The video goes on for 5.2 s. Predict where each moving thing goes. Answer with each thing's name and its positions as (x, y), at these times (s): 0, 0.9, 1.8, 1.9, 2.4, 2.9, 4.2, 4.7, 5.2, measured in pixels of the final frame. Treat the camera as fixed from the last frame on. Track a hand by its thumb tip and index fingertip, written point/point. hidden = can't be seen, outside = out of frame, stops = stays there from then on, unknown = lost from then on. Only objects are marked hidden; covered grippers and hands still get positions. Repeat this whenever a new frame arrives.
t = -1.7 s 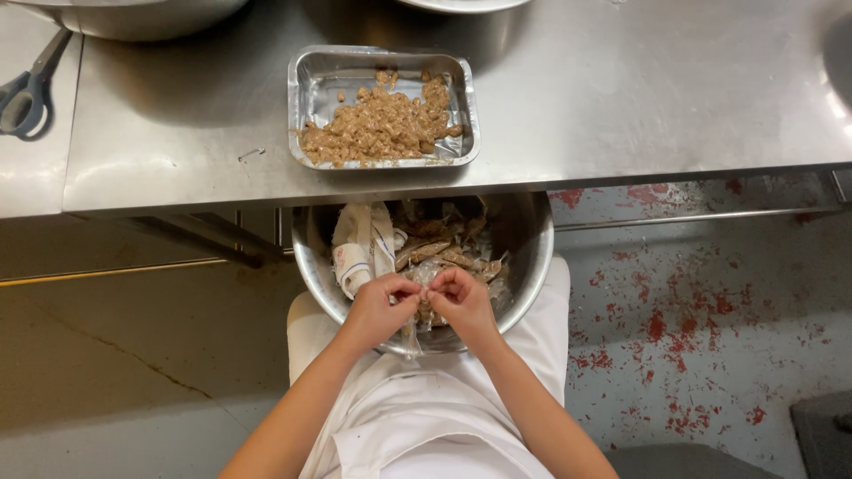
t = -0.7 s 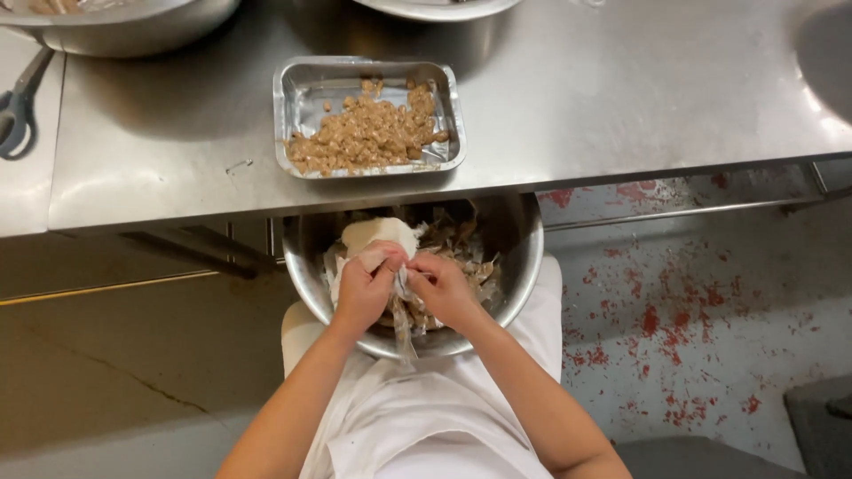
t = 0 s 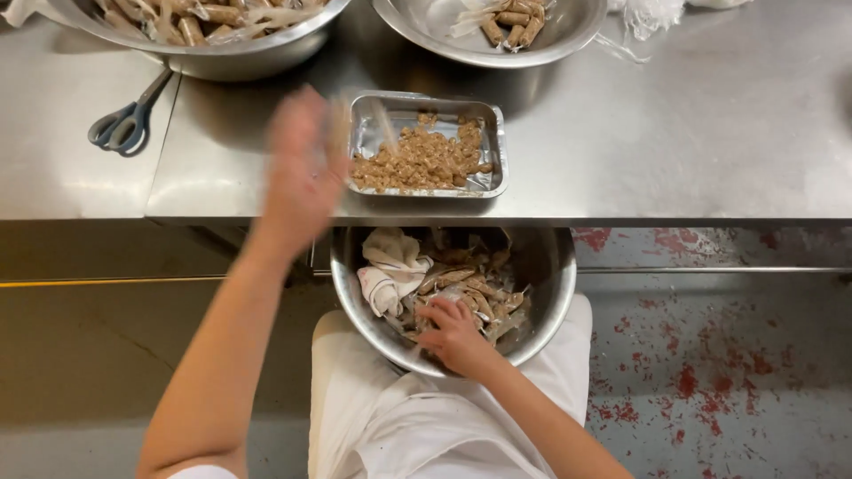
plastic-wrapped sausage: hidden (451, 334) (535, 316) (557, 315) (542, 295) (469, 298) (474, 286) (483, 292) (468, 316)
left hand: (346, 153)/(327, 109) (414, 224)/(424, 247) (490, 287)/(479, 285) (485, 249)/(477, 241) (424, 224)/(445, 193) (448, 270)/(454, 290) (414, 272)/(429, 270) (302, 176)/(307, 171) (460, 302)/(461, 303)
right hand: (418, 346)/(420, 343) (456, 309)/(444, 309) (521, 313)/(511, 313) (553, 306)/(536, 317) (536, 288)/(530, 295) (475, 273)/(469, 279) (474, 275)/(465, 280) (481, 286)/(475, 286) (467, 303)/(470, 297)

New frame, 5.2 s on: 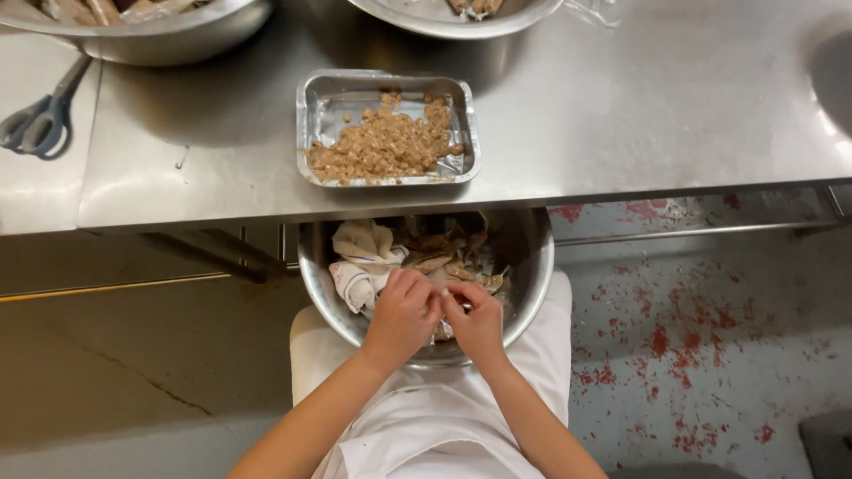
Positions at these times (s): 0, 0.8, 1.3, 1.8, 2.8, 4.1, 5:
white cloth: (363, 262) (363, 262) (398, 269) (363, 268) stops
plastic-wrapped sausage: (445, 309) (435, 323) (421, 300) (402, 271) hidden hidden hidden
plastic-wrapped sausage: hidden hidden hidden hidden (456, 322) (573, 326) (439, 298)
left hand: (436, 295)/(436, 296) (424, 286)/(428, 281) (413, 286)/(404, 291) (413, 291)/(395, 238) (428, 220)/(447, 246) (426, 169)/(427, 161) (430, 263)/(440, 274)
right hand: (443, 295)/(446, 288) (432, 299)/(421, 296) (417, 297)/(413, 305) (418, 251)/(404, 243) (452, 279)/(445, 282) (581, 305)/(560, 319) (429, 287)/(429, 285)

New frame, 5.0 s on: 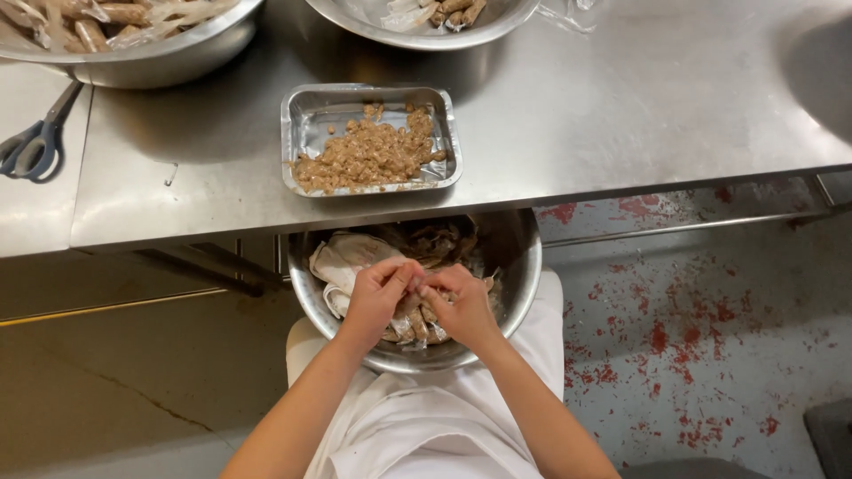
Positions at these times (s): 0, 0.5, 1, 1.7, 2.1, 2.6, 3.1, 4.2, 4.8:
plastic-wrapped sausage: (426, 299) (442, 284) (443, 284) (476, 290) (448, 295) (433, 279) (442, 289) (417, 326) (431, 320)
left hand: (415, 265)/(426, 276) (312, 247)/(318, 249) (384, 256)/(384, 253) (335, 216)/(339, 200) (201, 179)/(194, 172) (356, 243)/(351, 247) (250, 182)/(252, 182) (413, 320)/(410, 316) (421, 316)/(431, 314)
right hand: (417, 289)/(417, 287) (440, 280)/(435, 278) (440, 281)/(437, 276) (472, 288)/(469, 283) (446, 292)/(445, 290) (432, 276)/(426, 271) (443, 287)/(437, 286) (417, 325)/(422, 312) (424, 310)/(421, 308)

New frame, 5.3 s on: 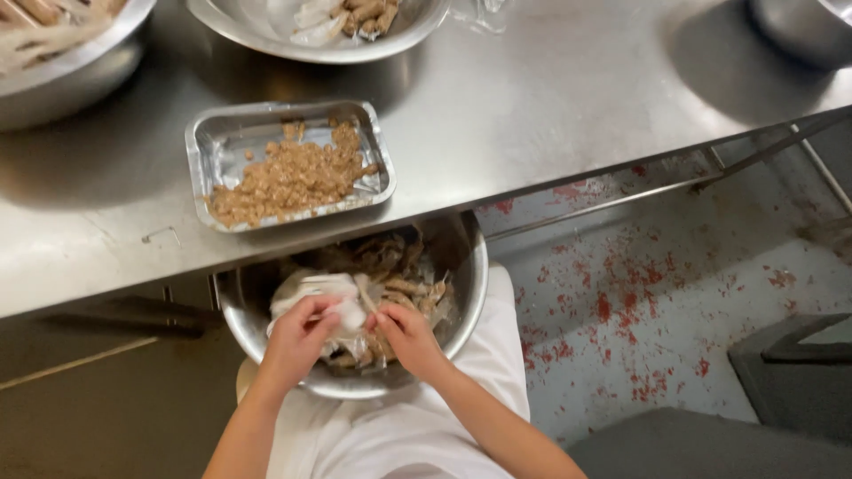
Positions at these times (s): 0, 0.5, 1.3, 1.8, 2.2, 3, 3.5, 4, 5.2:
white cloth: (324, 303) (310, 301) (291, 294) stops
plastic-wrapped sausage: hidden hidden (413, 268) (383, 354) (384, 329) (465, 296) (420, 307) (367, 320) (370, 338)
left hand: (337, 317)/(336, 304) (292, 296)/(293, 293) (392, 301)/(385, 270) (322, 245)/(335, 265) (364, 306)/(381, 284) (238, 224)/(258, 168) (254, 262)/(251, 228) (333, 291)/(346, 307) (358, 328)/(359, 323)
right hand: (377, 314)/(369, 322) (334, 318)/(331, 324) (419, 255)/(407, 262) (387, 324)/(380, 331) (379, 311)/(373, 326) (466, 286)/(455, 299) (413, 302)/(410, 309) (362, 289)/(358, 297) (366, 330)/(363, 323)

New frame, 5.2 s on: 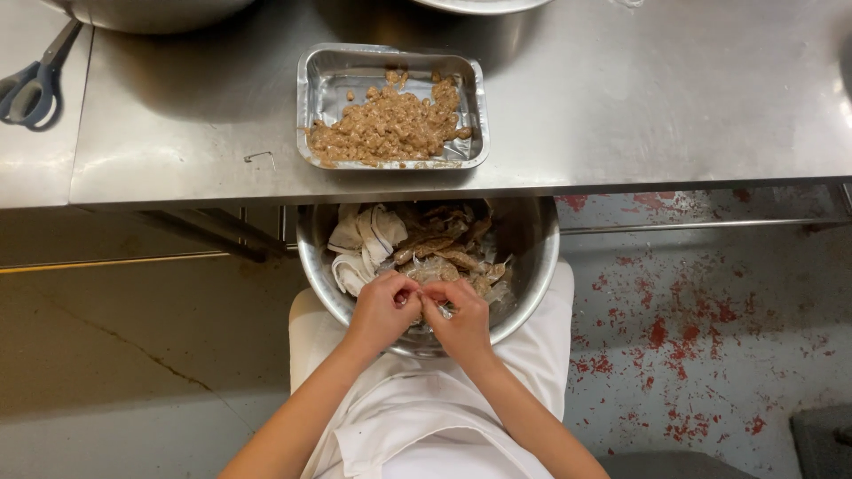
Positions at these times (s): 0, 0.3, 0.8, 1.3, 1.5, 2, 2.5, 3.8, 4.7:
white cloth: (363, 243) (363, 243) (409, 255) (373, 266) stops
plastic-wrapped sausage: (426, 307) (433, 307) (420, 291) (410, 266) (391, 216) hidden hidden hidden hidden
plastic-wrapped sausage: hidden hidden hidden hidden hidden (460, 258) (435, 317) (528, 280) (440, 281)
left hand: (416, 295)/(418, 290) (431, 271)/(433, 265) (411, 272)/(410, 269) (428, 282)/(415, 243) (377, 213)/(380, 174) (467, 268)/(470, 260) (410, 218)/(418, 238) (354, 185)/(362, 136) (428, 270)/(428, 263)
right hand: (423, 299)/(423, 291) (428, 284)/(417, 290) (414, 286)/(411, 292) (427, 256)/(419, 249) (446, 263)/(447, 248) (474, 262)/(463, 260) (447, 285)/(437, 295) (524, 270)/(515, 280) (437, 279)/(436, 270)

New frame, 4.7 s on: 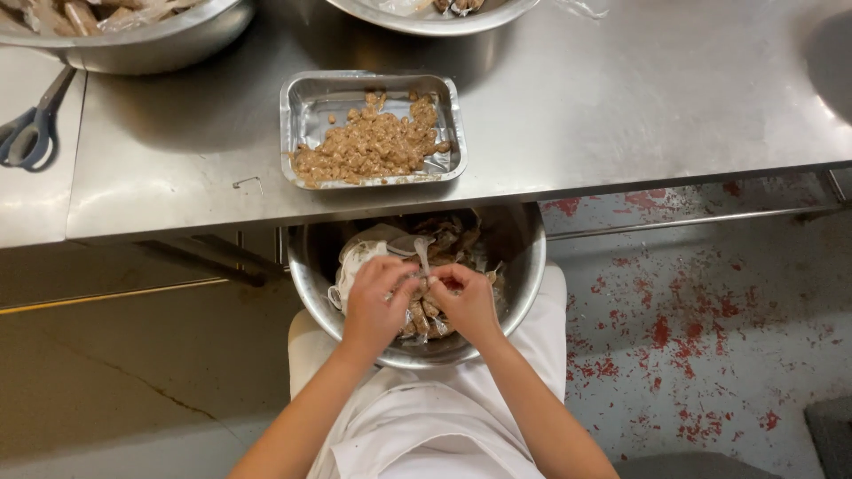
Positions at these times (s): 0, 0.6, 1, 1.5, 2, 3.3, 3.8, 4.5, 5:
white cloth: (358, 266) (358, 266) (358, 266) (386, 261) (338, 269) stops
plastic-wrapped sausage: (430, 287) (422, 319) (423, 317) (411, 293) (409, 279) hidden hidden hidden hidden
plastic-wrapped sausage: hidden hidden hidden hidden hidden (429, 292) (443, 323) (575, 323) (427, 292)
left hand: (416, 277)/(416, 270) (413, 309)/(417, 302) (417, 295)/(421, 292) (406, 276)/(406, 282) (392, 264)/(375, 231) (420, 238)/(432, 261) (378, 239)/(393, 226) (391, 186)/(388, 173) (425, 276)/(422, 291)
right hand: (428, 286)/(427, 278) (423, 306)/(427, 298) (425, 308)/(413, 300) (405, 293)/(401, 297) (418, 264)/(406, 254) (439, 283)/(431, 290) (439, 300)/(434, 314) (578, 304)/(562, 320) (430, 276)/(433, 284)

